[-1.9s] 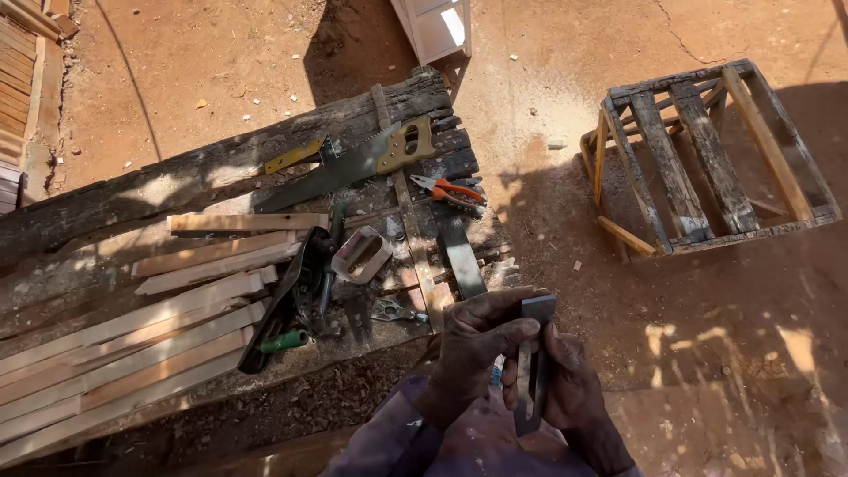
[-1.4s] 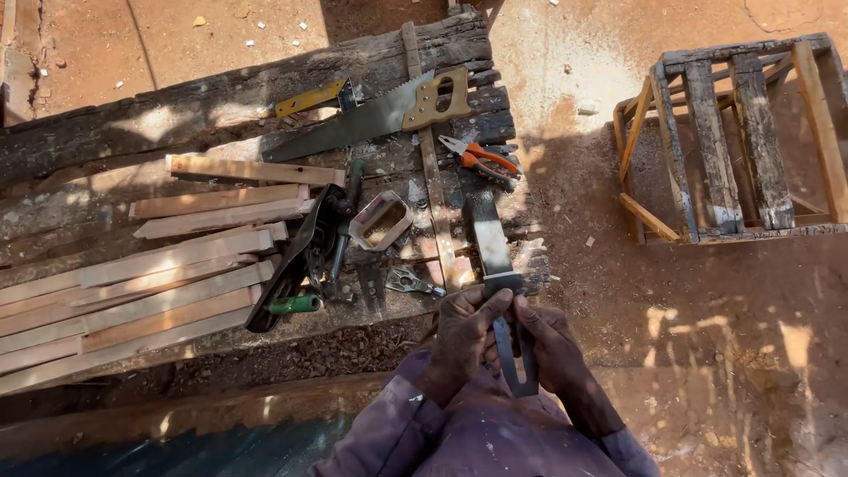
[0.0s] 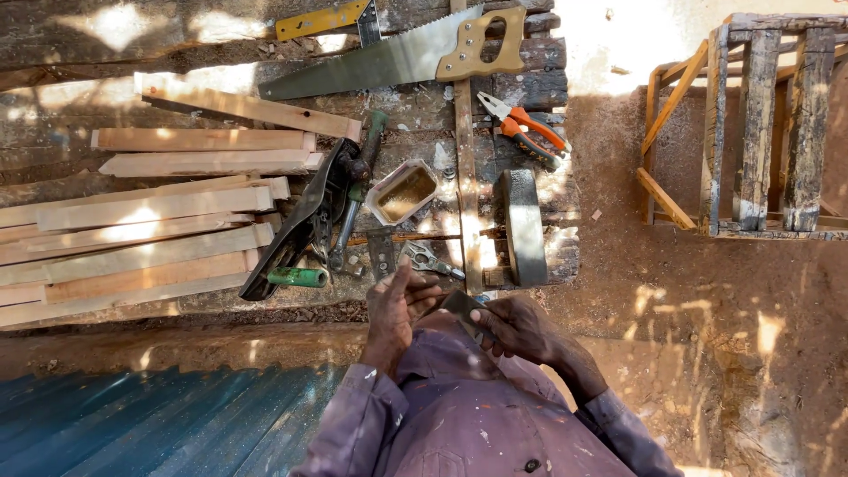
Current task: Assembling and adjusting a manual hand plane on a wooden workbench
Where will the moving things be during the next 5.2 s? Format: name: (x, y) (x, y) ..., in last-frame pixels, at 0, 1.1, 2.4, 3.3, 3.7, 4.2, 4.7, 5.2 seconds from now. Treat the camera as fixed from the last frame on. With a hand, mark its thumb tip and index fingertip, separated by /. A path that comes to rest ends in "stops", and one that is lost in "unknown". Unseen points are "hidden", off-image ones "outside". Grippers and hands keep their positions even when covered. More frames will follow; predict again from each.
slotted steel plane blade: (470, 315) (541, 310) (562, 340) (608, 379) (570, 350) (592, 364) (581, 373) (573, 405)
steel chip breaker with screw: (382, 254) (380, 250) (529, 345) (548, 348) (543, 360) (553, 366) (551, 384) (563, 394)
left hand: (406, 261)/(420, 279) (389, 274)/(382, 270) (541, 374)/(540, 356) (551, 386)/(557, 370) (545, 395)/(549, 391) (558, 368)/(539, 381) (551, 354)/(539, 378) (576, 375)/(575, 367)
right hand: (469, 315)/(482, 343) (531, 317)/(532, 342) (540, 340)/(549, 334) (616, 399)/(604, 411) (568, 380)/(562, 397) (581, 395)/(572, 400) (588, 382)/(576, 403) (587, 380)/(565, 393)

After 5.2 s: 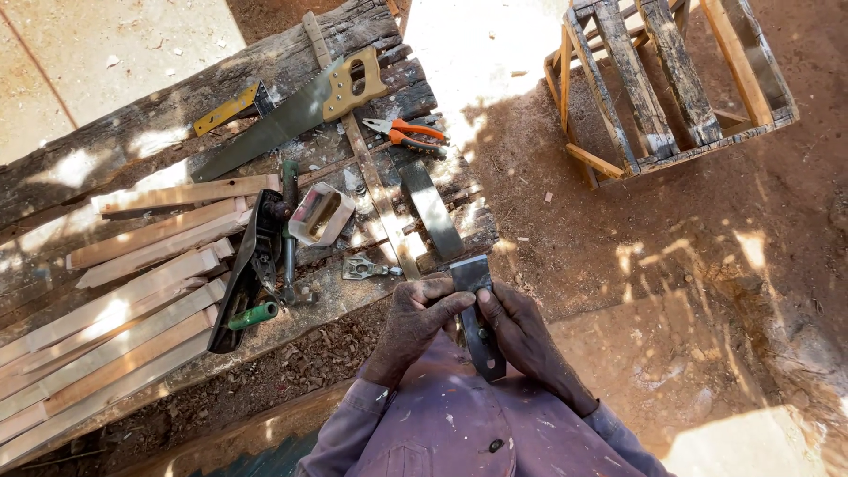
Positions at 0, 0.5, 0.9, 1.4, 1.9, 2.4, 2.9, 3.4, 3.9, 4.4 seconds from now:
slotted steel plane blade: (478, 318) (489, 311) (470, 291) (468, 312) (460, 319) stops
steel chip breaker with screw: (478, 318) (489, 311) (478, 304) (468, 314) (460, 319) stops
left hand: (467, 290)/(470, 287) (491, 294)/(486, 311) (459, 279)/(454, 297) (445, 318)/(453, 267) (440, 336)/(449, 279) (437, 336)/(444, 287) (437, 335)/(446, 287) (432, 333)/(441, 288) stops
right hand: (481, 293)/(474, 314) (494, 288)/(468, 313) (472, 292)/(470, 310) (472, 305)/(480, 330) (471, 311)/(489, 336) (467, 312)/(492, 338) (465, 314)/(493, 340) (463, 321)/(482, 336) (453, 339)/(452, 292) (453, 340)/(452, 295)

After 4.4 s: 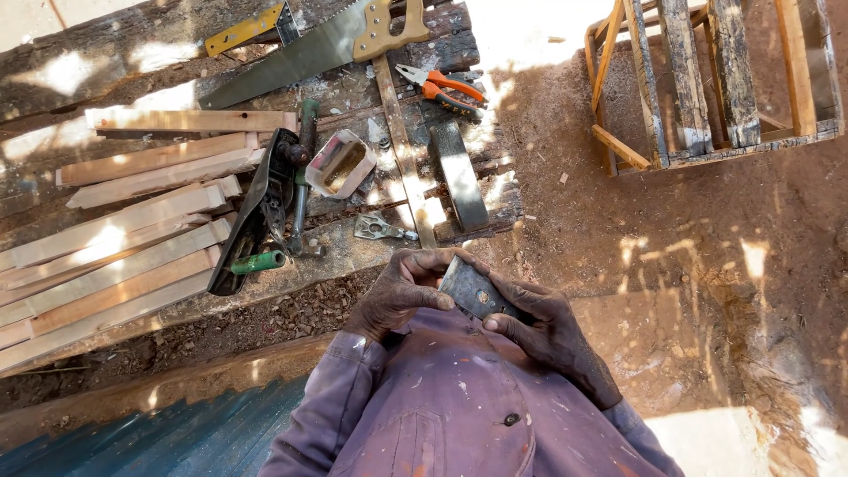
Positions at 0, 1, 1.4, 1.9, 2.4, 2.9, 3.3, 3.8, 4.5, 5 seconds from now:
slotted steel plane blade: (484, 295) (473, 299) (475, 298) (475, 295) (473, 297) (472, 298) (470, 298) (463, 298) (457, 295) (454, 288)
steel chip breaker with screw: (484, 295) (473, 299) (475, 298) (475, 295) (473, 297) (472, 298) (470, 298) (463, 298) (454, 292) (450, 286)
left hand: (457, 309)/(469, 263) (459, 318)/(472, 273) (460, 313)/(474, 267) (459, 308)/(472, 265) (459, 311)/(471, 267) (452, 316)/(468, 273) (453, 314)/(469, 269) (444, 309)/(460, 266) (433, 309)/(451, 265) (425, 303)/(441, 259)
right hand: (480, 321)/(483, 273) (482, 294)/(485, 315) (482, 294)/(494, 317) (482, 292)/(497, 315) (482, 292)/(492, 316) (482, 297)/(486, 310) (478, 296)/(482, 309) (474, 293)/(476, 302) (466, 291)/(466, 294) (450, 315)/(455, 266)

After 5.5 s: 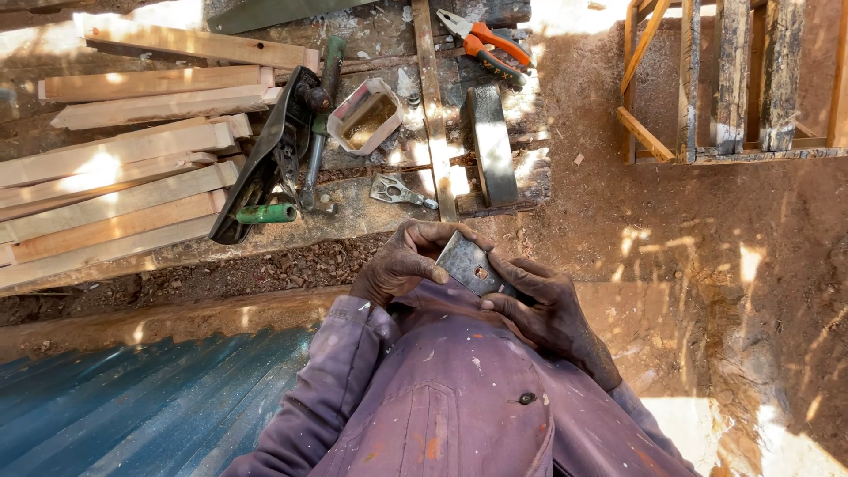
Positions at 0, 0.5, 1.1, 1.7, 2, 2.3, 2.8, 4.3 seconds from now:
slotted steel plane blade: (482, 273) (482, 275) (481, 273) (479, 273) (481, 273) (485, 286) (492, 265) (534, 270)
steel chip breaker with screw: (480, 270) (479, 272) (477, 270) (477, 270) (477, 270) (478, 279) (488, 258) (531, 259)
left hand: (451, 287)/(473, 242) (452, 287)/(475, 240) (452, 290)/(477, 241) (452, 289)/(476, 243) (449, 285)/(474, 237) (446, 290)/(473, 243) (470, 263)/(483, 229) (476, 222)/(479, 243)
right hand: (480, 300)/(488, 255) (479, 301)/(489, 258) (477, 300)/(487, 257) (476, 299)/(485, 255) (478, 298)/(489, 250) (492, 268)/(492, 288) (503, 247)/(506, 269) (543, 263)/(532, 272)

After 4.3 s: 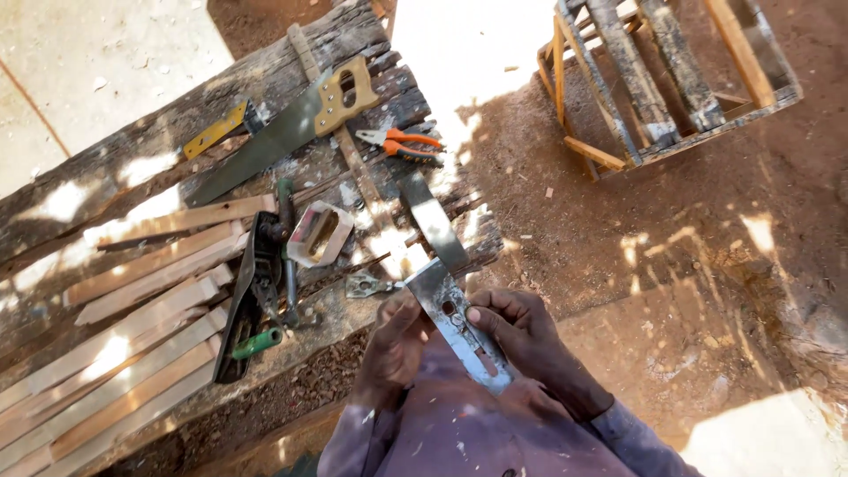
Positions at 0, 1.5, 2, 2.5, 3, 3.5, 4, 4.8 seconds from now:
slotted steel plane blade: (461, 329) (455, 319) (452, 322) (450, 309) (450, 308) (449, 307) (441, 307) (440, 296)
steel chip breaker with screw: (454, 319) (450, 310) (447, 314) (447, 306) (447, 306) (446, 305) (439, 304) hidden
left hand: (411, 300)/(422, 317) (443, 304)/(441, 326) (436, 302)/(434, 322) (434, 303)/(433, 322) (432, 301)/(431, 322) (430, 300)/(430, 321) (430, 298)/(431, 319) (435, 300)/(439, 309)
right hand: (465, 320)/(461, 330) (455, 316)/(458, 316) (458, 332)/(468, 290) (439, 325)/(460, 301) (444, 327)/(463, 301) (441, 323)/(459, 300) (455, 314)/(457, 301) (454, 318)/(468, 313)

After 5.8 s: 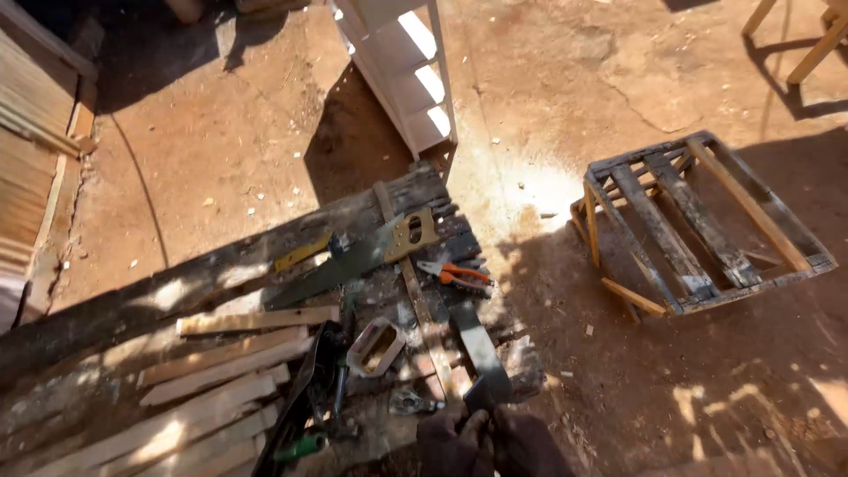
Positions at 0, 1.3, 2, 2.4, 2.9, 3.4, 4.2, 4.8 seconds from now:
slotted steel plane blade: (485, 400) (506, 446) (505, 439) (507, 438) (494, 443) (430, 427) outside outside
steel chip breaker with screw: hidden (503, 439) (500, 433) (503, 432) (490, 438) (430, 427) outside outside
silver metal lever cap: (413, 403) (413, 403) (413, 403) (413, 403) (413, 403) (413, 403) (404, 402) (388, 441)
left hand: (482, 408)/(470, 426) (484, 415)/(477, 404) (479, 419)/(474, 408) (479, 423)/(474, 413) (466, 430)/(463, 420) (427, 422)/(437, 430) (363, 469)/(356, 459) outside/(316, 476)
right hand: (498, 442)/(498, 439) (515, 438)/(496, 444) (504, 426)/(498, 456) (506, 423)/(504, 459) (486, 428)/(489, 465) (435, 449)/(449, 448) (423, 423)/(418, 394) (410, 467)/(421, 465)

